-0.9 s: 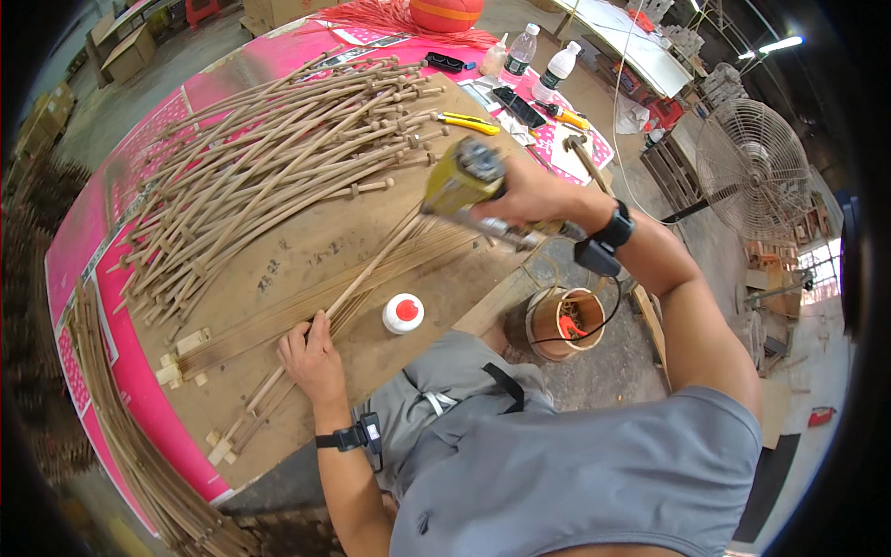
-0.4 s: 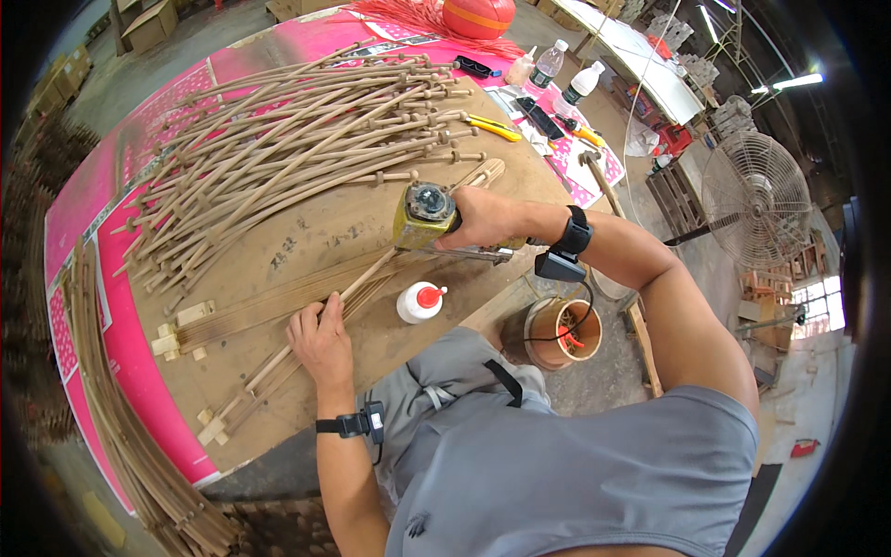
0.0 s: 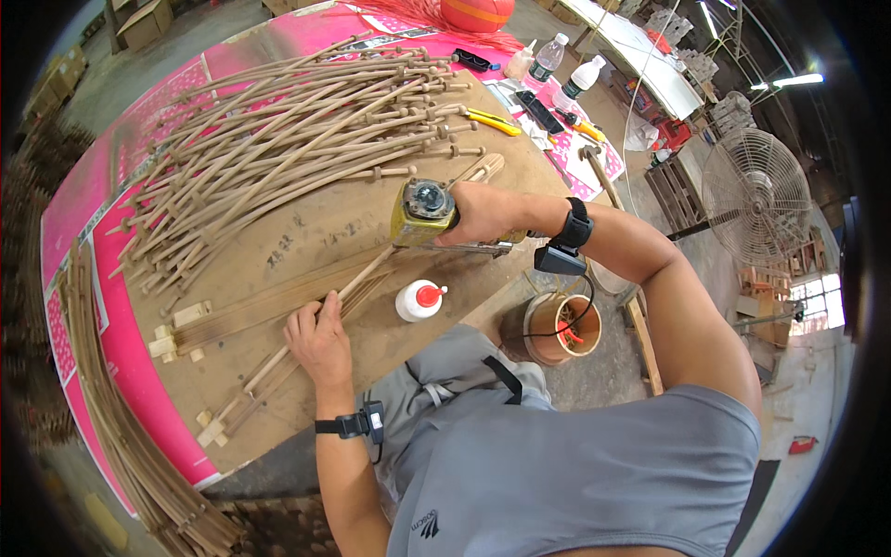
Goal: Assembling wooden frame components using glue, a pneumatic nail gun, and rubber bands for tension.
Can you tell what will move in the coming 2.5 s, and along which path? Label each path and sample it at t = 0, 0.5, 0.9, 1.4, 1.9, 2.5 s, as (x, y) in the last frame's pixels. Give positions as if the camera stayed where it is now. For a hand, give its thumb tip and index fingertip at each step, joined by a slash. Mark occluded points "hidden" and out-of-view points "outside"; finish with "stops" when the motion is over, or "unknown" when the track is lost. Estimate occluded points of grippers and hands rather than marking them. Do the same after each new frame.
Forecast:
yellow pneumatic nail gun: (430, 219) (434, 219) (433, 219) (419, 229) (416, 229) (396, 244)
right hand: (438, 244)/(446, 225) (448, 244)/(445, 223) (447, 246)/(445, 224) (433, 253)/(440, 232) (434, 254)/(441, 231) (414, 270)/(427, 245)

